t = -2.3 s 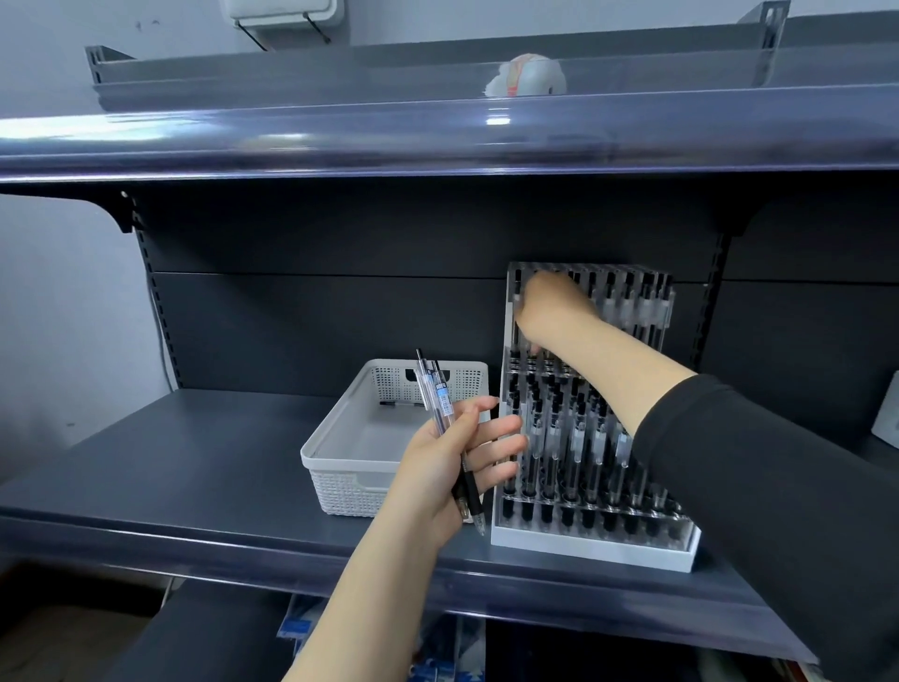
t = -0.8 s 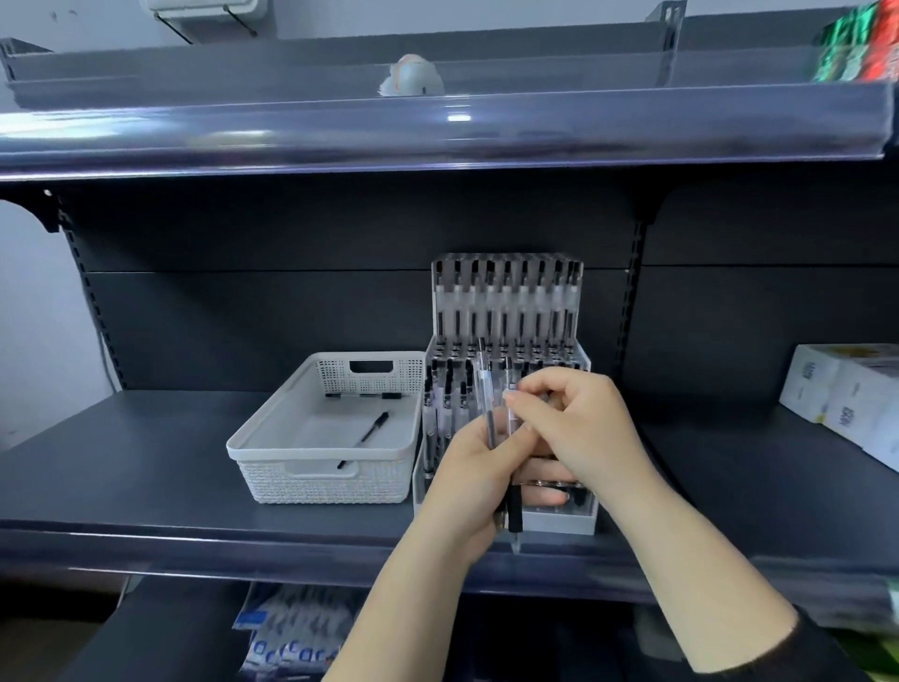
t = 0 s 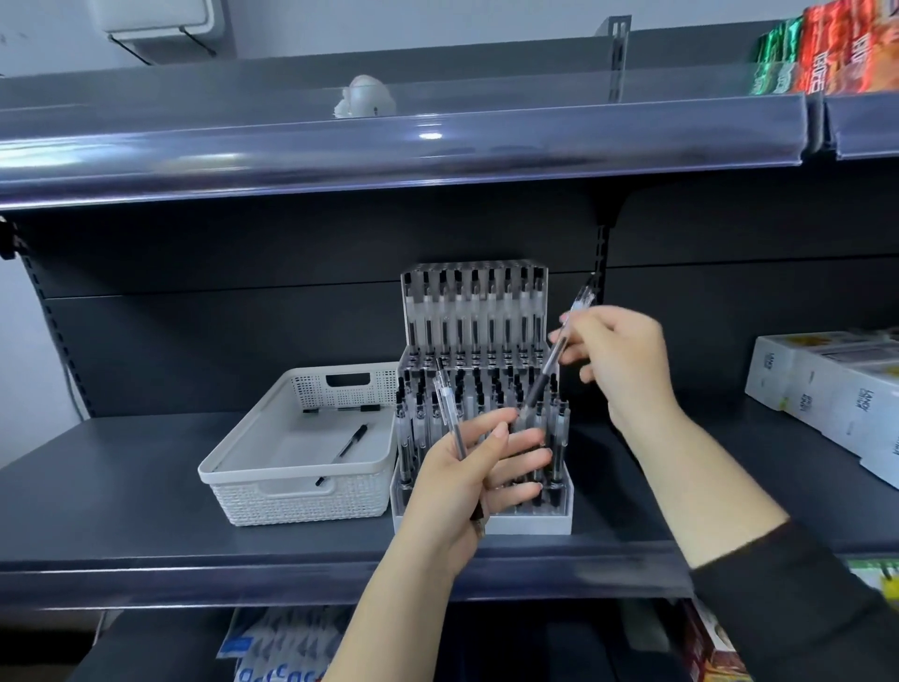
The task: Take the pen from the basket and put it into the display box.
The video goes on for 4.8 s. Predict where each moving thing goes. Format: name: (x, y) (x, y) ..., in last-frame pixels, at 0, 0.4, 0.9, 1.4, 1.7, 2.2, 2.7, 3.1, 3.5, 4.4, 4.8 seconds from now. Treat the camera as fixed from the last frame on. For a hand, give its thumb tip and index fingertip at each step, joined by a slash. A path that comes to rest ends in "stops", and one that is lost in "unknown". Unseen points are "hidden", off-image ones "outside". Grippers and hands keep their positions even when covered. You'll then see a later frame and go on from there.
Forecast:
clear pen with black grip: (556, 352) (584, 290) (558, 311) (545, 311) (543, 317) hidden hidden hidden hidden hidden hidden
clear pen with black grip: (457, 436) (453, 437) (447, 437) (447, 433) (445, 435) (448, 429) (474, 397) (547, 290) (551, 297) (528, 316) hidden
left hand: (510, 425)/(519, 411) (505, 427)/(516, 414) (495, 422)/(507, 412) (494, 418)/(509, 410) (494, 422)/(507, 413) (498, 415)/(510, 409) (509, 414)/(517, 415) (466, 405)/(479, 404) (459, 410)/(471, 409) (423, 408)/(434, 408) (311, 373)/(320, 374)
right hand: (574, 321)/(557, 332) (600, 269)/(588, 281) (563, 296)/(562, 321) (552, 298)/(560, 324) (549, 308)/(558, 334) (453, 340)/(470, 343) (464, 358)/(484, 385) (561, 275)/(557, 272) (561, 281)/(566, 270) (537, 307)/(538, 328) (455, 279)/(474, 307)

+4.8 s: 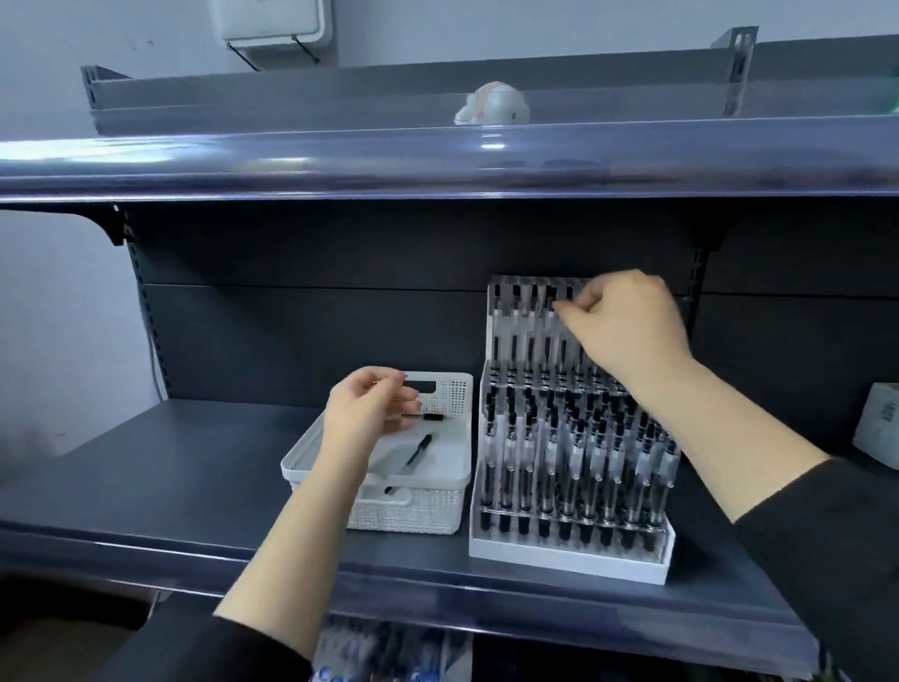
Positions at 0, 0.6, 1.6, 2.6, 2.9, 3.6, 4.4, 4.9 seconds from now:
black-grip pen with blue label: (410, 463) (410, 463) (394, 471) (351, 352) (441, 413) (517, 445) (554, 476) (535, 476)
clear pen with black grip: (424, 416) (424, 416) (400, 438) (340, 343) (445, 417) (536, 450) (585, 486) (648, 359)
left hand: (398, 380)/(409, 382) (379, 483)/(366, 481) (358, 491)/(363, 477) (375, 335)/(404, 334) (439, 354)/(472, 350) (535, 391)/(570, 396) (609, 451)/(640, 448) (581, 444)/(607, 436)
right hand: (561, 296)/(577, 326) (387, 357)/(381, 361) (422, 436)/(420, 422) (378, 380)/(385, 343) (461, 442)/(468, 435) (555, 512)/(537, 494) (561, 409)/(567, 404) (677, 302)/(664, 321)

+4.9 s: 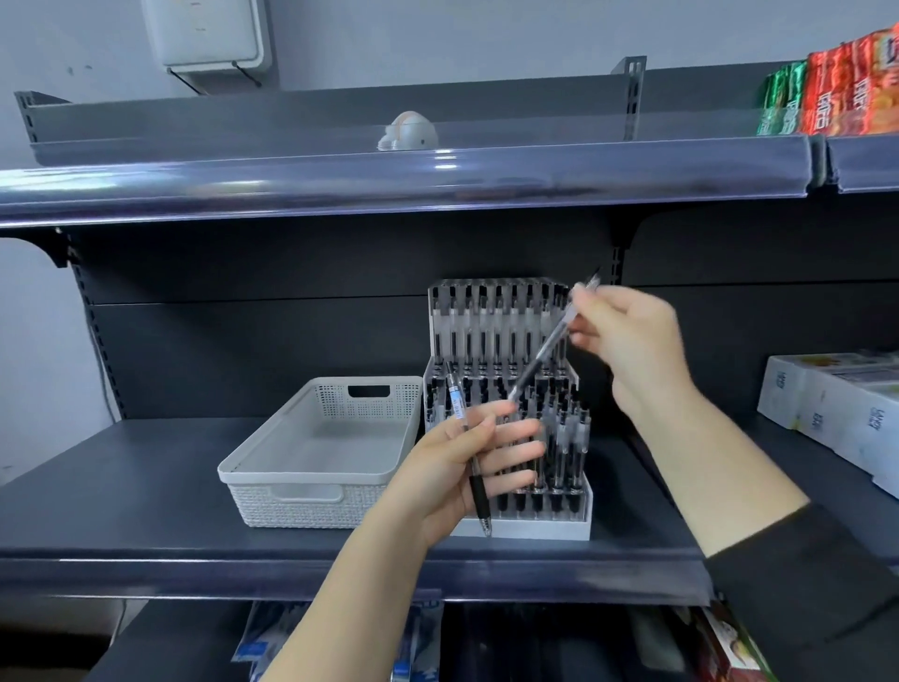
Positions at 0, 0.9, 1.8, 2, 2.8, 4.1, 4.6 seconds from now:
black-grip pen with blue label: (469, 453) (462, 435) (455, 424) (460, 421) (480, 411) hidden hidden
clear pen with black grip: (553, 342) (538, 325) hidden hidden hidden hidden hidden
left hand: (500, 418)/(521, 409) (487, 402)/(510, 396) (479, 392)/(501, 385) (484, 392)/(505, 385) (505, 387)/(534, 377) (469, 392)/(486, 390) (459, 390)/(477, 388)
right hand: (572, 292)/(561, 309) (531, 300)/(541, 289) (547, 318)/(545, 318) (540, 319)/(544, 325) (469, 376)/(471, 387) (533, 319)/(534, 330) (538, 323)/(529, 321)

